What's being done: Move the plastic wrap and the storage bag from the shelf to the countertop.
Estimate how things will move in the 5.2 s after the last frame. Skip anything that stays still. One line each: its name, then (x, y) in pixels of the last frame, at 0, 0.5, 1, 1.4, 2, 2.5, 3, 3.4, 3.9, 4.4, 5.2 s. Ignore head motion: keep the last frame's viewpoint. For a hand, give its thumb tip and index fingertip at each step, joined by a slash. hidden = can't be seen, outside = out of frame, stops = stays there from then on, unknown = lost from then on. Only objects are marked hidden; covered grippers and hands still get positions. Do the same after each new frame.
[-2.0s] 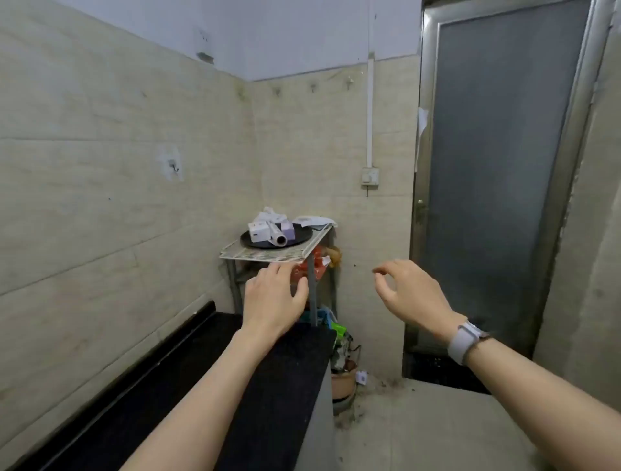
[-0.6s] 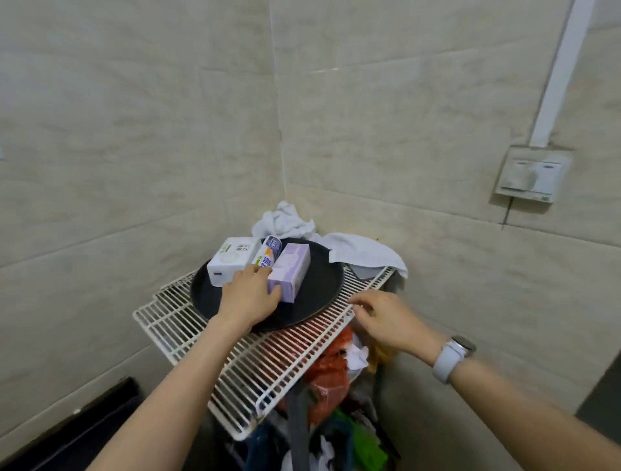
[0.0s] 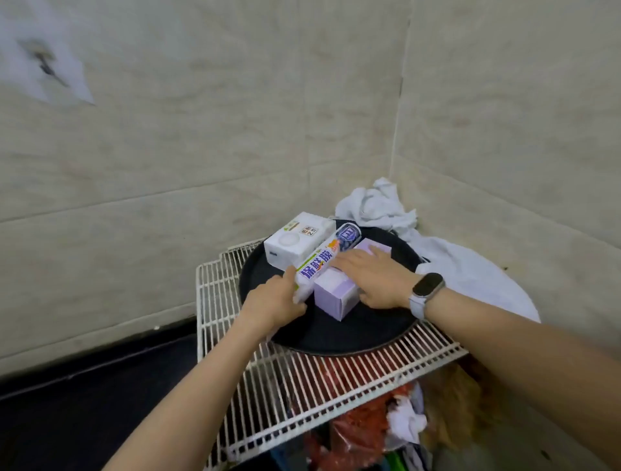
plastic wrap roll: (322, 260) (304, 212) (307, 223) (309, 228) (140, 249) outside outside (25, 427) (25, 408) (17, 410) (17, 410)
printed plastic wrap sleeve: (322, 260) (304, 212) (307, 223) (309, 228) (140, 249) outside outside (25, 427) (25, 408) (17, 410) (17, 410)
purple storage bag box: (349, 280) (373, 228) (373, 212) (379, 216) (282, 251) outside outside (92, 403) (69, 405) (79, 403) (79, 403)
white tissue box: (298, 240) (298, 240) (298, 240) (298, 240) (298, 240) (298, 240) (298, 240) (298, 240) (298, 240) (298, 240) (301, 252)
left hand: (303, 303)/(292, 268) (311, 261)/(304, 234) (329, 278)/(313, 235) (343, 258)/(323, 218) (173, 260)/(159, 256) outside outside (1, 446)/(8, 410) (8, 412)/(12, 380) (169, 286)/(174, 266) (246, 283)/(243, 261)
right hand: (359, 288)/(330, 259) (367, 222)/(378, 201) (384, 181)/(352, 187) (388, 181)/(355, 188) (281, 224)/(269, 233) outside/(50, 440) outside (85, 414)/(60, 399) (76, 396)/(73, 380) (212, 271)/(210, 265) (288, 262)/(295, 232)

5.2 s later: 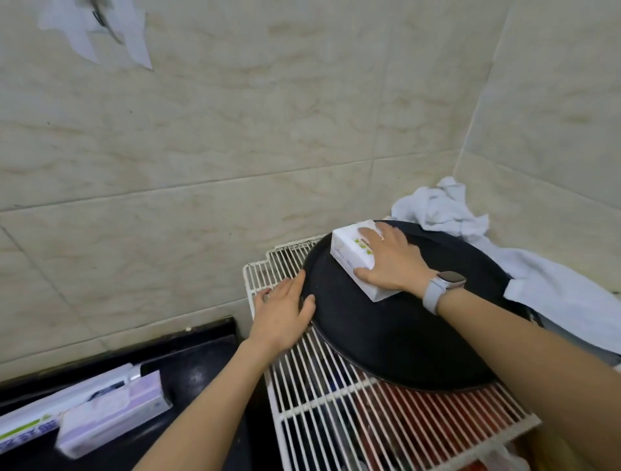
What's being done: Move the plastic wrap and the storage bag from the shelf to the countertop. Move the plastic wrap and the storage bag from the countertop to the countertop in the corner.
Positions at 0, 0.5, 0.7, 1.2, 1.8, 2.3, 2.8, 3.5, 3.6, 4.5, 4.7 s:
plastic wrap roll: (53, 408) (53, 408) (53, 408) (53, 408) (53, 408) (56, 414) outside hidden hidden hidden hidden
printed plastic wrap sleeve: (53, 408) (53, 408) (53, 408) (53, 408) (53, 408) (56, 414) outside hidden hidden hidden hidden
purple storage bag box: (114, 415) (114, 415) (114, 415) (114, 415) (105, 414) (122, 426) (85, 414) outside hidden hidden hidden
white tissue box: (367, 258) (277, 240) (142, 317) outside outside outside outside outside outside hidden hidden
left hand: (310, 292)/(303, 265) (206, 301)/(203, 274) (71, 399)/(74, 369) outside outside (58, 426)/(56, 377) outside unknown
right hand: (357, 270)/(361, 234) (251, 256)/(269, 204) (89, 348)/(124, 279) outside (74, 446)/(79, 403) (117, 436)/(119, 392) (62, 444)/(104, 390) outside unknown

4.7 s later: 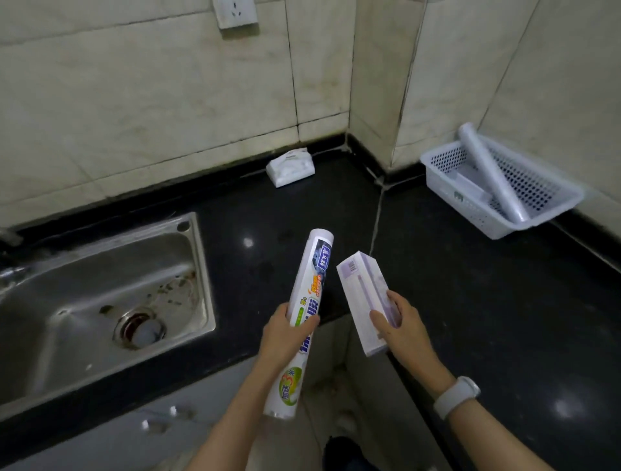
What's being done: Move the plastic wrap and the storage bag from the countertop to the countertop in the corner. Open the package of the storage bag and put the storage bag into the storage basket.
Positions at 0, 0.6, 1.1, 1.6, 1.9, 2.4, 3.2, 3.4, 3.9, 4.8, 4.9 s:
plastic wrap roll: (301, 320) (364, 236) (369, 229) (359, 232) stops
printed plastic wrap sleeve: (301, 320) (364, 236) (369, 229) (359, 232) stops
purple storage bag box: (369, 302) (431, 259) (429, 257) (432, 252) (445, 243) (457, 255) (444, 262) (442, 258) (458, 251) (465, 256) (464, 258)
left hand: (317, 316)/(301, 307) (373, 225)/(362, 214) (385, 214)/(372, 196) (422, 197)/(423, 196) (429, 190)/(431, 198) (436, 211)/(446, 189) (421, 220)/(432, 213) (417, 211)/(426, 204) (442, 212)/(452, 207) (468, 248)/(479, 217) (469, 247)/(481, 216)
right hand: (371, 311)/(386, 288) (427, 240)/(449, 238) (427, 239)/(452, 228) (454, 233)/(470, 221) (482, 237)/(480, 239) (494, 254)/(490, 246) (448, 250)/(484, 235) (461, 250)/(482, 241) (471, 237)/(473, 221) (496, 231)/(491, 221) (490, 229)/(484, 218)

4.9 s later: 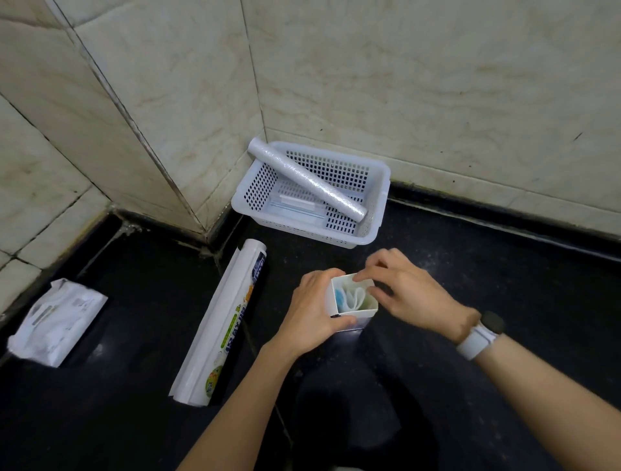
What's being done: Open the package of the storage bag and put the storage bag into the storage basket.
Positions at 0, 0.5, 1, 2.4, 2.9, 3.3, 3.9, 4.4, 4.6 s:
purple storage bag box: (351, 303) (352, 305) (366, 304) (306, 339) (299, 325) stops
bundle of clear zip storage bags: (349, 296) (353, 299) (373, 300) (383, 221) (359, 187) (345, 203) (292, 222) (290, 217) (292, 214)
left hand: (360, 320)/(345, 270) (352, 319)/(341, 251) (369, 318)/(366, 269) (327, 297)/(308, 276) (290, 210)/(291, 214) (292, 217)/(292, 223) (261, 210)/(252, 191) (266, 209)/(266, 213) (264, 211)/(263, 203)
right hand: (365, 286)/(352, 274) (362, 301)/(336, 284) (376, 304)/(361, 283) (413, 207)/(407, 213) (385, 174)/(382, 178) (363, 190)/(360, 190) (308, 222)/(309, 223) (307, 219)/(318, 223) (305, 214)/(319, 223)

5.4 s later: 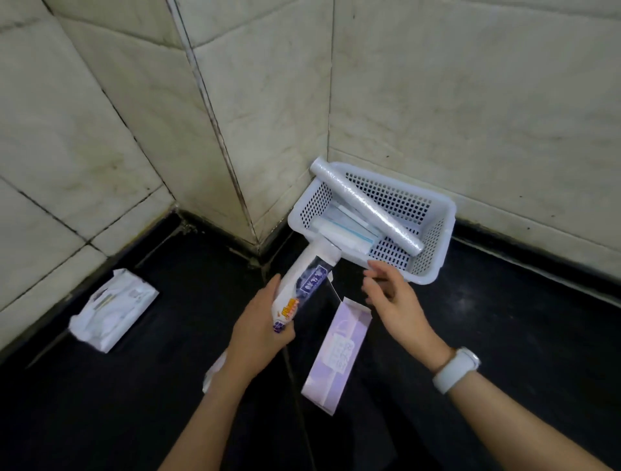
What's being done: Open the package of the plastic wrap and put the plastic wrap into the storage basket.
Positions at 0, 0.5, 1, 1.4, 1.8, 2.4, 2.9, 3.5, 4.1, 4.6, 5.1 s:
plastic wrap roll: (277, 311) (301, 312) (318, 295) (312, 280) (336, 262) (351, 228) (347, 178) (356, 197) (355, 197) (359, 201) (356, 193)
printed plastic wrap sleeve: (281, 311) (310, 314) (316, 309) (304, 318) (271, 323) (282, 359) stops
left hand: (292, 324)/(278, 272) (314, 331)/(330, 272) (312, 337)/(310, 302) (313, 345)/(309, 309) (279, 336)/(273, 329) (325, 249)/(311, 237) (366, 189)/(349, 173) (327, 232)/(312, 206) (327, 233)/(313, 207) (330, 227)/(317, 205) (574, 308)/(567, 287)
right hand: (364, 279)/(363, 260) (377, 295)/(384, 269) (395, 287)/(409, 300) (393, 286)/(385, 293) (412, 283)/(410, 291) (412, 283)/(394, 271) (378, 233)/(386, 205) (393, 233)/(398, 212) (393, 231)/(392, 210) (401, 229)/(406, 213) outside

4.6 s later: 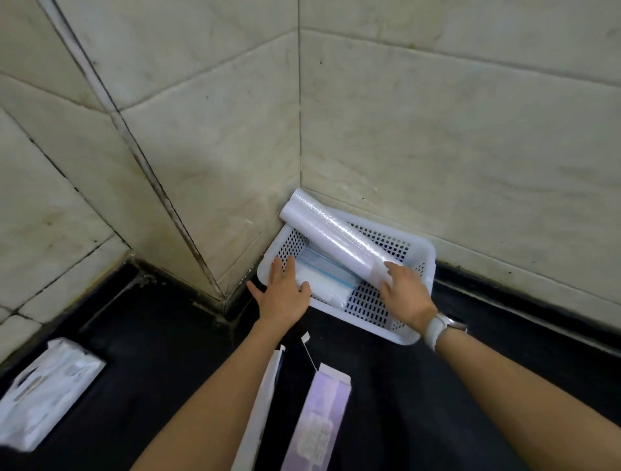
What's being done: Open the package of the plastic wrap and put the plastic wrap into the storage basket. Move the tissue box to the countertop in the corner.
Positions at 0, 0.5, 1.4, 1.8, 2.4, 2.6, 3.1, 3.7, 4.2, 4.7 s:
white tissue box: hidden outside outside outside hidden outside outside outside (146, 323) (116, 307)
left hand: (304, 281)/(289, 254) (573, 387)/(561, 356) outside outside unknown
right hand: (380, 281)/(385, 261) outside outside outside unknown

